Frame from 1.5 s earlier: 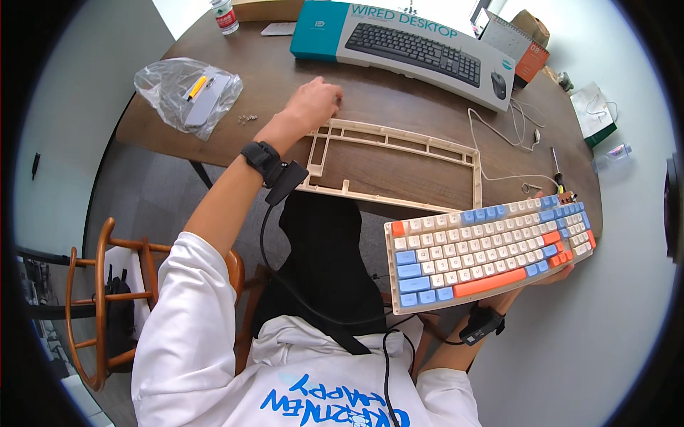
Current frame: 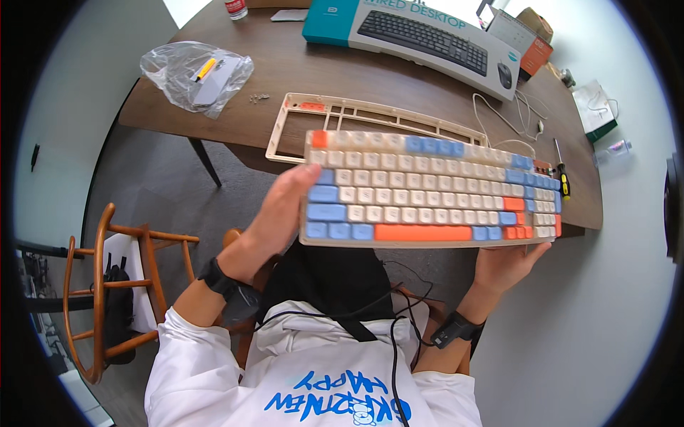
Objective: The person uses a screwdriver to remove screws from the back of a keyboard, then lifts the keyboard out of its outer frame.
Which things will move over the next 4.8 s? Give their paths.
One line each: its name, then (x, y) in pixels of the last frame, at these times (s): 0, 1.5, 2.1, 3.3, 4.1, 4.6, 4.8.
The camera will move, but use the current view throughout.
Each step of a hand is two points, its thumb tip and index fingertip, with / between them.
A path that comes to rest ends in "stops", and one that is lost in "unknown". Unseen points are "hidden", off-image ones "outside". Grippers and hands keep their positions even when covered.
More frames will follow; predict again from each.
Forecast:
cream, blue and orange keyboard: (436, 193) (465, 152) (415, 129) (393, 121) stops
beige keyboard outer frame: (379, 130) (295, 188) (243, 153) (291, 140) (447, 108) (461, 86) (453, 83)
left hand: (311, 163)/(338, 169) (177, 186)/(188, 203) (123, 185)/(132, 195) (177, 146)/(197, 163) (210, 82)/(212, 94) (276, 266)/(268, 267) (288, 283)/(277, 282)
right hand: (547, 242)/(539, 201) (535, 231)/(527, 203) (500, 184)/(486, 159) (457, 185)/(437, 184) (516, 214)/(504, 205) (526, 177)/(512, 165) (520, 173)/(506, 160)

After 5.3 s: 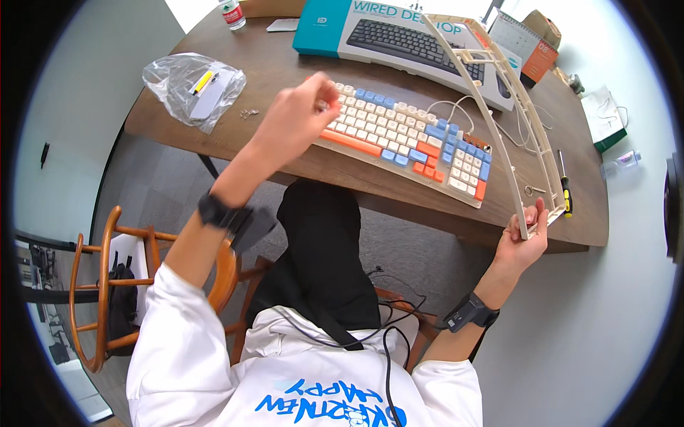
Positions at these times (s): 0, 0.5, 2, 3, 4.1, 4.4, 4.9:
beige keyboard outer frame: (504, 117) (508, 130) (483, 111) (483, 114) (479, 118) stops
left hand: (339, 103)/(335, 94) (389, 84)/(387, 78) (200, 120)/(198, 108) (203, 89)/(200, 83) (264, 317)/(262, 299) (270, 375)/(275, 352) (273, 333)/(272, 319)
right hand: (548, 209)/(539, 194) (547, 227)/(539, 210) (532, 192)/(520, 184) (531, 199)/(519, 190) (533, 197)/(516, 183) stops

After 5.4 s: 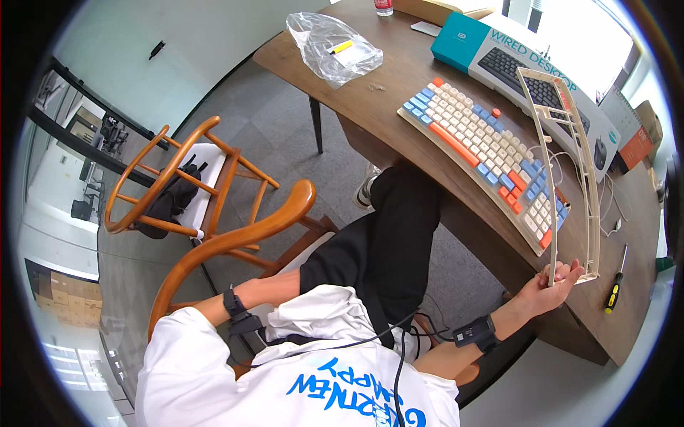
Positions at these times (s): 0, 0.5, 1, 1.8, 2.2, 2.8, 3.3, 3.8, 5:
beige keyboard outer frame: (566, 169) (566, 166) (565, 166) (586, 179) (639, 231) (629, 281) (632, 314) (633, 277) (327, 44)
small yellow screwdriver: (341, 48) (341, 48) (341, 48) (346, 50) (377, 35) (593, 232) (604, 237) (610, 261) (610, 261)
left hand: (324, 299)/(341, 279) (338, 293)/(354, 276) (282, 293)/(292, 288) (345, 50)/(341, 47) (370, 41)/(375, 27) (587, 230)/(589, 235) (598, 248)/(600, 245) (587, 288)/(602, 274) (309, 55)/(318, 58)
right hand: (583, 267)/(577, 252) (583, 268)/(576, 252) (583, 268)/(577, 254) (582, 293)/(578, 280) (596, 340)/(597, 318) (570, 382)/(573, 361) (560, 392)/(562, 374) (572, 380)/(570, 364) (490, 223)/(500, 207)

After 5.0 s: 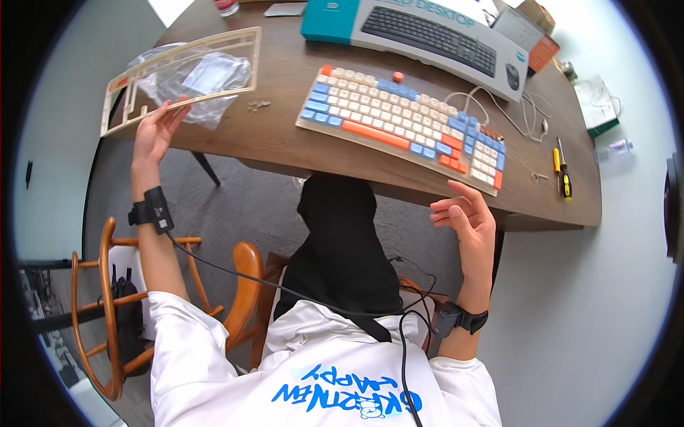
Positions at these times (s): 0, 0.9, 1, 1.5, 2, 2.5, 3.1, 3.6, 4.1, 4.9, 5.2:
beige keyboard outer frame: (182, 77) (193, 81) (197, 81) stops
small orange knob: (398, 77) (398, 77) (398, 77) (398, 77) (398, 77) (398, 77) (398, 77) (398, 77) (448, 57) (503, 134) (503, 135)
left hand: (167, 100)/(177, 98) (172, 94)/(175, 107) (171, 95)/(174, 110) (287, 136)/(286, 115) (333, 126)/(316, 90) (332, 110)/(310, 90) (323, 108)/(308, 95) (323, 114)/(313, 99) stops
right hand: (453, 204)/(453, 179) (472, 219)/(474, 202) (470, 221)/(472, 204) (517, 169)/(518, 162) (507, 148)/(505, 141) (511, 151)/(509, 144) (512, 155)/(507, 145) (429, 83)/(422, 68) (448, 67)/(445, 60) (507, 136)/(506, 127) (507, 136)/(506, 128)

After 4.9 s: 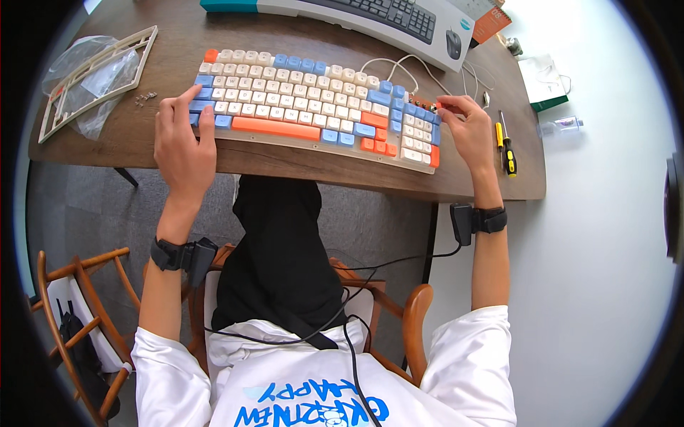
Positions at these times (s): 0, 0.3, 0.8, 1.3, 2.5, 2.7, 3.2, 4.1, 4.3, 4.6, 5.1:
small orange knob: (438, 106) (438, 108) (438, 106) (438, 108) (437, 107) (439, 107) (455, 109) (449, 112) (448, 111) (447, 109) (441, 109)

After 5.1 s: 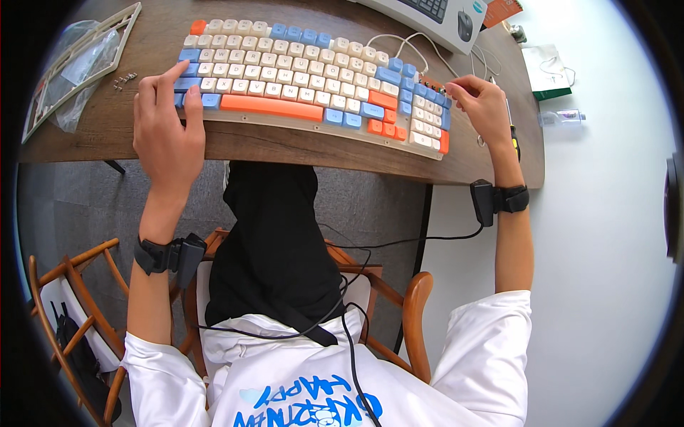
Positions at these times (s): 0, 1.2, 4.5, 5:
right hand: (451, 83)/(450, 84) (456, 186)/(463, 157) unknown

